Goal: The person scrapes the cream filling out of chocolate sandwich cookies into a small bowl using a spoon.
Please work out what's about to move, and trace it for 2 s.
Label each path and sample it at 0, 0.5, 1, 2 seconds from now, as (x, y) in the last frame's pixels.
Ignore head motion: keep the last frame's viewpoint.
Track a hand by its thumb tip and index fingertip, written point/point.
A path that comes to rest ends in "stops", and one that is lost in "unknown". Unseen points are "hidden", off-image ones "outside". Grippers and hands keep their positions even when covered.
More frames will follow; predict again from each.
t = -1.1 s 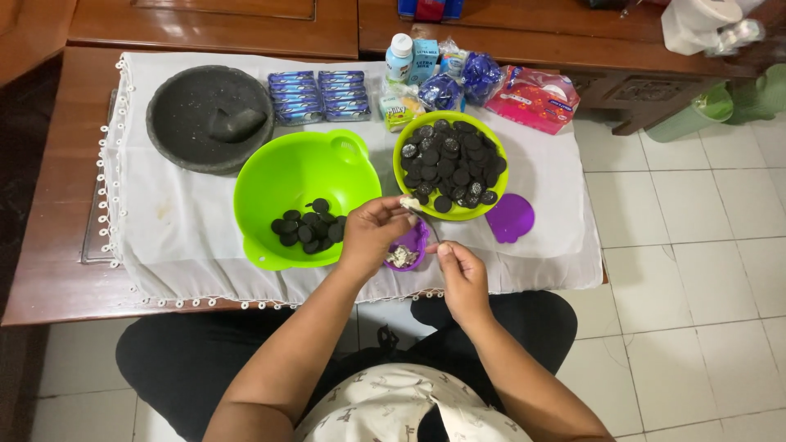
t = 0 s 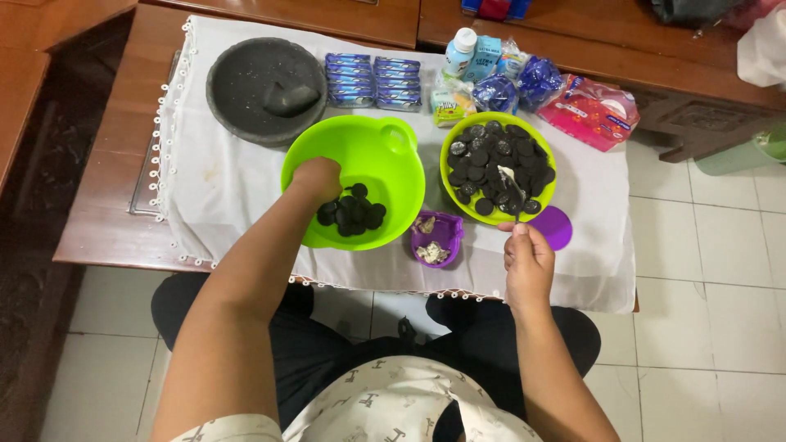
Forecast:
metal spoon: (516, 196) (500, 197) (484, 197) (511, 171)
chocolate sandwich cookie: hidden hidden (357, 172) (451, 220)
left hand: (332, 189)/(334, 181) (333, 197)/(327, 182) (364, 179)/(356, 169) (445, 218)/(454, 215)
right hand: (520, 227)/(503, 229) (508, 230)/(490, 232) (490, 231)/(474, 230) (499, 205)/(492, 208)

